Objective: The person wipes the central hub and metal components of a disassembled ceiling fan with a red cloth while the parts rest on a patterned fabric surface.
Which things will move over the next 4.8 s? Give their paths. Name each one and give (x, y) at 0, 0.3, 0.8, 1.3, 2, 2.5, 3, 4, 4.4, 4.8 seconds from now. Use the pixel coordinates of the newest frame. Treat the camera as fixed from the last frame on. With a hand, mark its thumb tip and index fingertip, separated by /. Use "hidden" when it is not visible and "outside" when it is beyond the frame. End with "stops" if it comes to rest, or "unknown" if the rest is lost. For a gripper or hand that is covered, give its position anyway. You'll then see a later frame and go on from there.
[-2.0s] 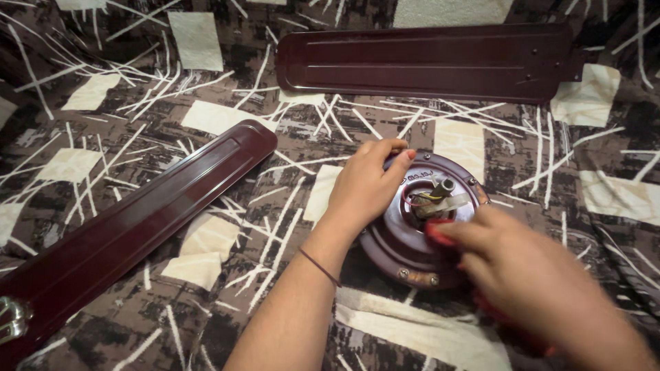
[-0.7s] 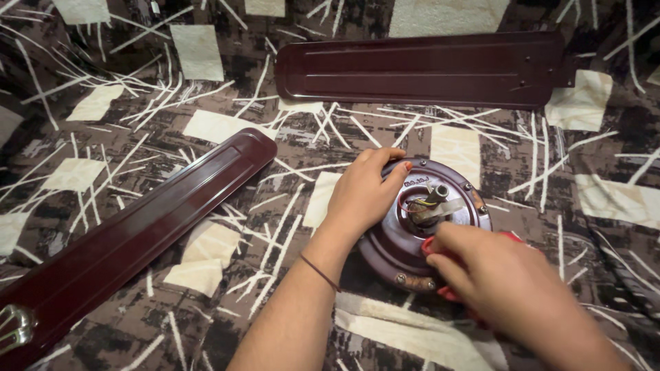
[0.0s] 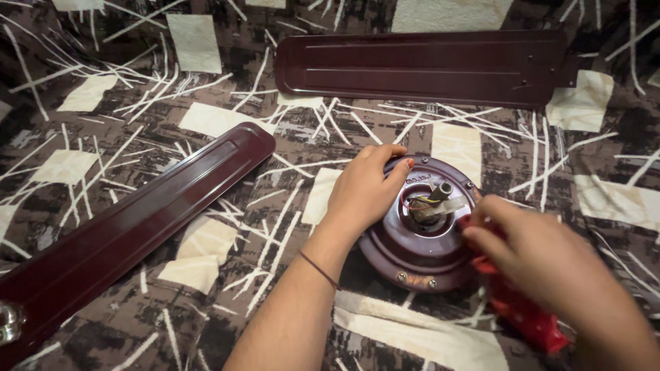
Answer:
red cloth: (519, 307) (522, 295) (515, 299) (512, 303) (522, 248) (530, 249) (510, 308) (488, 309) (516, 305) (513, 310)
right hand: (469, 234)/(482, 233) (467, 204)/(475, 201) (462, 204)/(477, 209) (477, 211)/(486, 206) (440, 276)/(425, 242) (437, 254)/(431, 230) (463, 233)/(454, 214) (467, 265)/(439, 238) (471, 227)/(459, 212) (484, 241)/(452, 213)

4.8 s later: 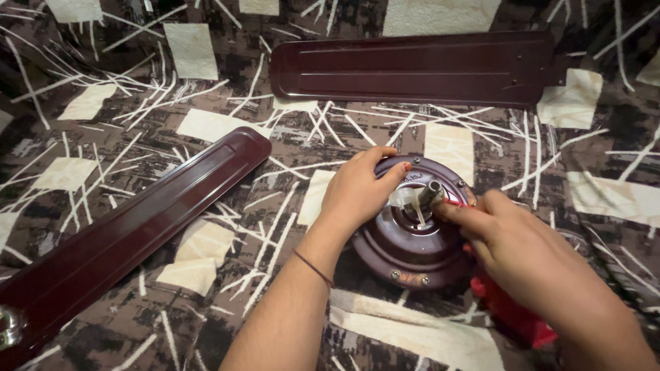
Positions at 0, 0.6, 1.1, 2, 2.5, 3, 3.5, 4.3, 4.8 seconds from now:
red cloth: (505, 305) (504, 305) (496, 307) (506, 288) (510, 295) (507, 302) (499, 308) (505, 290) (505, 300)
right hand: (476, 238)/(444, 211) (476, 241)/(442, 210) (478, 247)/(453, 219) (452, 205)/(454, 197) (455, 217)/(460, 211) (456, 241)/(455, 234) (440, 258)/(442, 248) (458, 210)/(458, 197) (456, 229)/(443, 206)

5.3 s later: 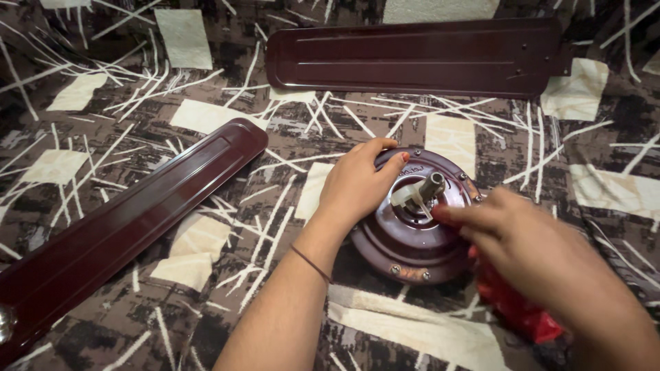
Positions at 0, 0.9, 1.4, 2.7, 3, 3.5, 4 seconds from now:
red cloth: (507, 295) (506, 298) (484, 297) (506, 272) (513, 291) (509, 302) (508, 303)
left hand: (404, 156)/(392, 145) (404, 156)/(392, 145) (404, 156)/(392, 144) (462, 191)/(419, 123) (461, 185)/(446, 182) (442, 190)/(449, 190) (381, 125)/(387, 120)
right hand: (468, 237)/(445, 217) (474, 239)/(445, 210) (459, 251)/(431, 220) (464, 195)/(463, 186) (456, 230)/(456, 208) (458, 249)/(454, 237) (455, 248)/(453, 242)

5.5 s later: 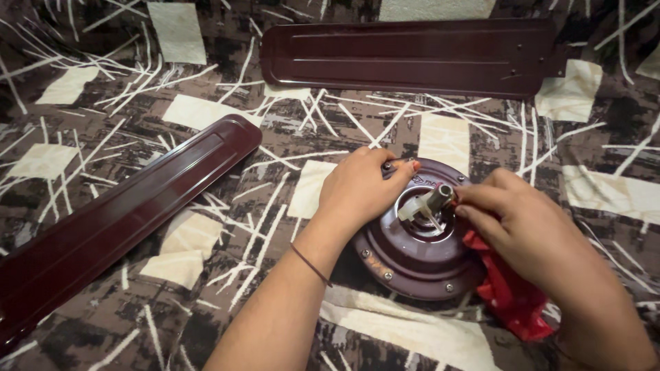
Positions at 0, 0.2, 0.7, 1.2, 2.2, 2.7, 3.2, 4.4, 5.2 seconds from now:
red cloth: (507, 289) (506, 289) (479, 304) (505, 294) (509, 307) (518, 270) (530, 256) (509, 293) (523, 296)
left hand: (414, 165)/(395, 166) (413, 165)/(396, 163) (412, 162)/(394, 162) (410, 162)/(393, 163) (394, 160)/(394, 160) (388, 158)/(384, 158) (390, 143)/(388, 143) (414, 176)/(409, 156) (413, 175)/(412, 160)
right hand: (459, 212)/(458, 195) (463, 221)/(459, 210) (449, 259)/(429, 241) (475, 234)/(465, 220) (462, 229)/(453, 218) (448, 189)/(437, 178) (497, 203)/(501, 193) (451, 228)/(450, 211) (481, 230)/(454, 203)

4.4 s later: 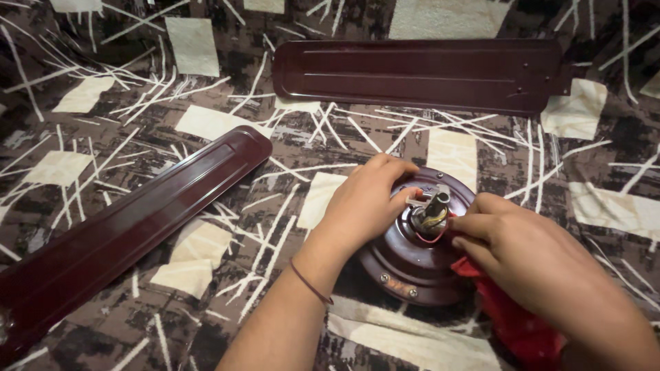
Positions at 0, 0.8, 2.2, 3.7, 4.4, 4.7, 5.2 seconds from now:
red cloth: (510, 311) (525, 314) (513, 306) (515, 293) (537, 263) (514, 290) (523, 285)
left hand: (417, 191)/(413, 171) (417, 190)/(416, 175) (413, 179)/(418, 168) (375, 169)/(356, 179) (392, 166)/(380, 171) (393, 169)/(381, 173) (417, 182)/(393, 153)
right hand: (454, 244)/(453, 227) (483, 246)/(457, 219) (463, 229)/(467, 221) (469, 209)/(466, 200) (523, 186)/(510, 183) (460, 240)/(457, 238) (457, 219)/(457, 211)

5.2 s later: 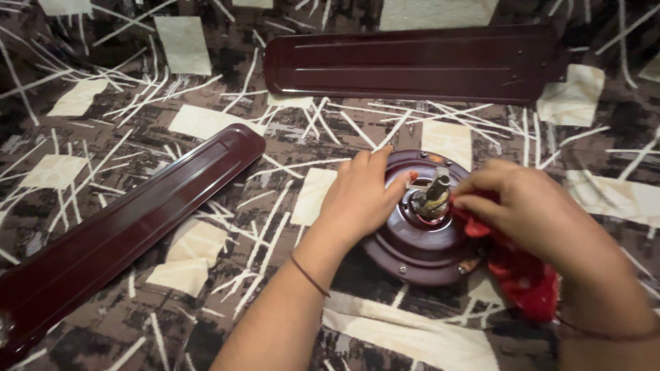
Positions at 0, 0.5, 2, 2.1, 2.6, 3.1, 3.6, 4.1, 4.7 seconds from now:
red cloth: (519, 272) (526, 275) (511, 283) (514, 283) (494, 285) (518, 274) (497, 280) (508, 281) (525, 266)
left hand: (411, 173)/(387, 145) (412, 174)/(388, 144) (409, 174)/(387, 145) (409, 174)/(387, 144) (409, 172)/(388, 144) (412, 173)/(388, 144) (410, 173)/(387, 144) (407, 173)/(390, 144) (397, 201)/(355, 187)
right hand: (452, 208)/(452, 201) (452, 198)/(454, 189) (456, 214)/(456, 207) (458, 221)/(454, 216) (439, 253)/(423, 239) (477, 219)/(464, 207) (455, 240)/(457, 239) (465, 230)/(466, 221) (489, 188)/(487, 171)

